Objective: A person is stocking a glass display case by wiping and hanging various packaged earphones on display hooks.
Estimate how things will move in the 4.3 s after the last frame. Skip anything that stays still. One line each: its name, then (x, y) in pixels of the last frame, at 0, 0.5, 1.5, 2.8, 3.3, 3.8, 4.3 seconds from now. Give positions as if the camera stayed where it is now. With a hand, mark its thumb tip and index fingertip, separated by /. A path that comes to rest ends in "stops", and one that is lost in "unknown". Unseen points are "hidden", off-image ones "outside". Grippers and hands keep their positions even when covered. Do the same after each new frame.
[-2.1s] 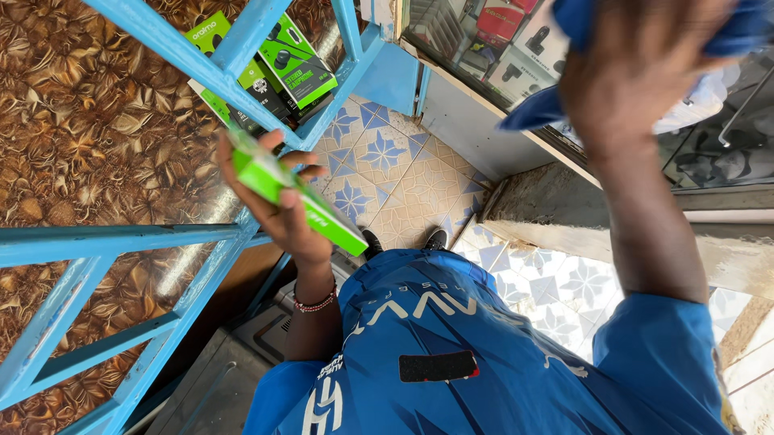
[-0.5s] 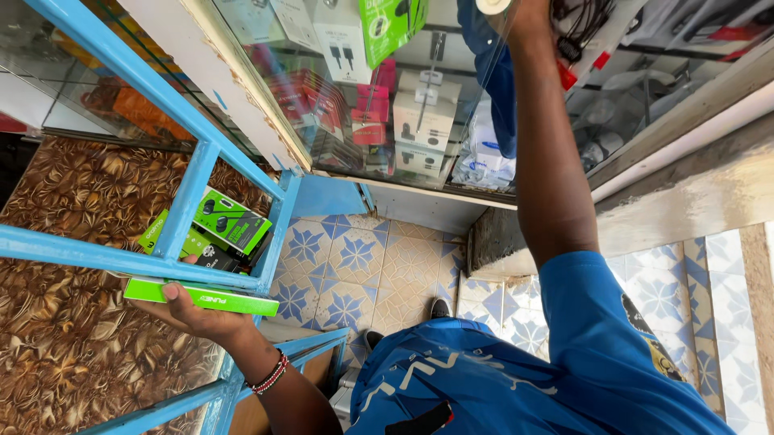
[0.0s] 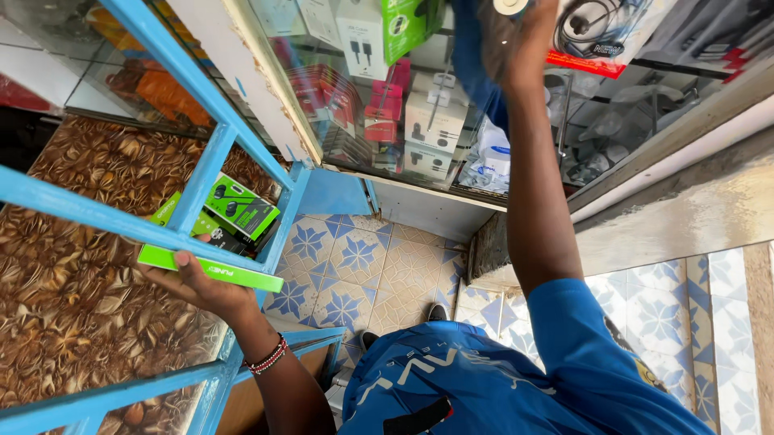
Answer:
dark blue cloth: (475, 60) (494, 46) (152, 328) (149, 345) stops
green and white Punex earphone box: (210, 268) (217, 261) outside (610, 26) (594, 10) (604, 14) (556, 15)
left hand: (178, 262)/(134, 267) (193, 256)/(157, 245) outside (210, 286)/(182, 270) (222, 243)/(194, 241) stops
right hand: outside (494, 33)/(501, 14) (149, 356)/(138, 300) (653, 73)/(685, 14) (636, 34)/outside (644, 38)/outside (572, 49)/(597, 3)

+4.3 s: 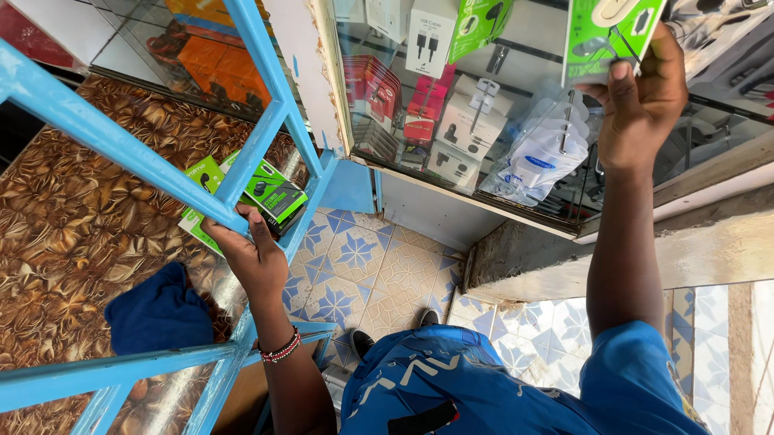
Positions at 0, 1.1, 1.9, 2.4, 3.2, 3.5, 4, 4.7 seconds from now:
green and white Punex earphone box: (611, 36) (573, 48) hidden hidden hidden hidden (555, 30) (555, 30)
green and white Punex earphone box: (271, 190) (271, 190) (271, 190) (271, 190) (272, 175) (359, 236) (409, 250) (397, 213)
lime and black Oraimo earphone box: (212, 181) (212, 181) (212, 181) (212, 212) (182, 213) (320, 242) (361, 233) (409, 255)
left hand: (252, 221)/(226, 208) (253, 223)/(228, 212) (232, 259)/(205, 240) (233, 197)/(155, 218) (211, 226)/(155, 238) (365, 277)/(310, 231) (408, 271)/(385, 231) (390, 252)/(392, 240)
right hand: (622, 70)/(651, 31) (595, 66)/(616, 31) (534, 170)/(533, 149) (327, 229)/(322, 215) (290, 230)/(293, 169) (368, 299)/(380, 218) (406, 319)/(428, 243) (444, 294)/(440, 256)

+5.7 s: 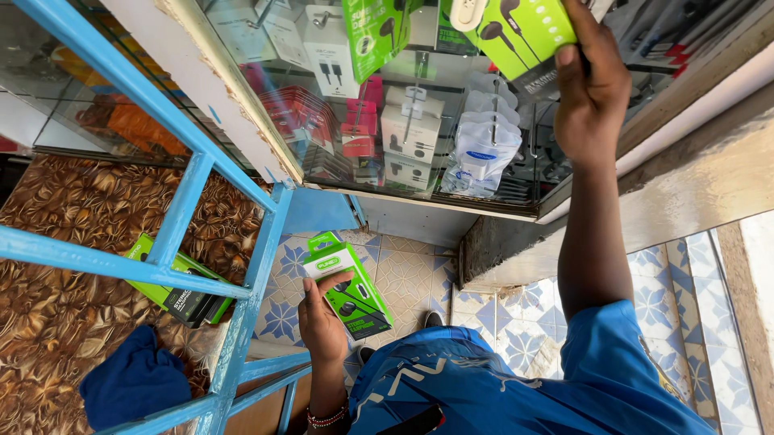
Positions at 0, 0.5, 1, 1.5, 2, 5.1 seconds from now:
green and white Punex earphone box: (348, 288) (347, 292) (346, 294) (349, 293) (477, 185) (533, 118)
lime and black Oraimo earphone box: (528, 39) (533, 34) (574, 38) (446, 80) stops
left hand: (306, 294)/(347, 284) (313, 294)/(353, 291) (313, 294)/(353, 292) (318, 297)/(353, 291) (384, 331)/(410, 304) (500, 10)/outside
right hand: (567, 54)/(574, 9) (651, 18)/(649, 62) (648, 1)/(633, 7) (499, 158)/(506, 138) (494, 226)/(504, 176) (596, 122)/(594, 133)

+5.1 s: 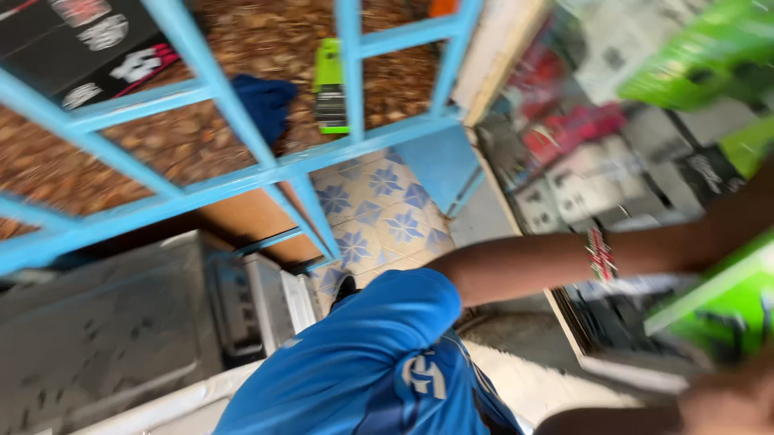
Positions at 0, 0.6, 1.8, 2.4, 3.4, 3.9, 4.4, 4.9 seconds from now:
green and white Punex earphone box: (720, 302) outside (748, 202) (729, 170) hidden hidden hidden hidden
lime and black Oraimo earphone box: (329, 87) (329, 87) (329, 87) (329, 87) (329, 87) (325, 89) (344, 76) (349, 72)
left hand: outside outside (524, 344)/(564, 319) (387, 242)/(410, 250) (327, 169)/(349, 172) (355, 88)/(293, 74) (357, 98)/(320, 57) (368, 93)/(326, 58)
right hand: outside/(762, 379) outside (749, 224)/outside outside (610, 256)/(576, 284) (382, 218)/(379, 205) (391, 250)/(387, 242) (398, 252)/(394, 244)

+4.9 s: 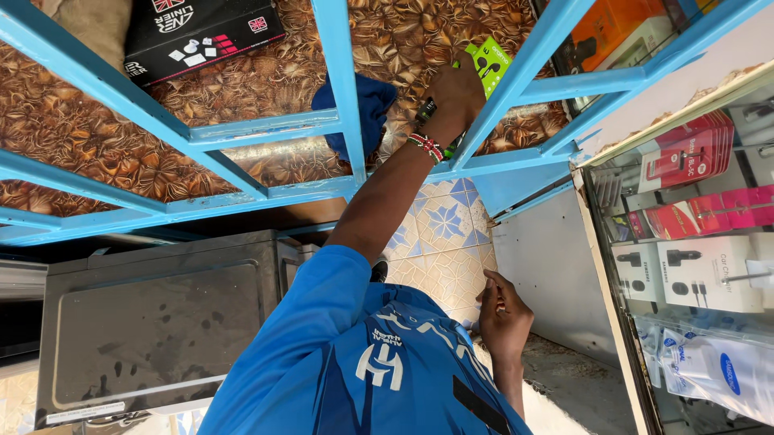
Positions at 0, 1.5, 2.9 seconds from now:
lime and black Oraimo earphone box: (480, 75) (508, 205) outside
lime and black Oraimo earphone box: hidden (559, 207) (529, 127)
left hand: (495, 103)/(458, 52) (526, 278)/(520, 188) (545, 199)/(531, 99)
right hand: (491, 293)/(487, 281) (530, 325)/(538, 260) outside

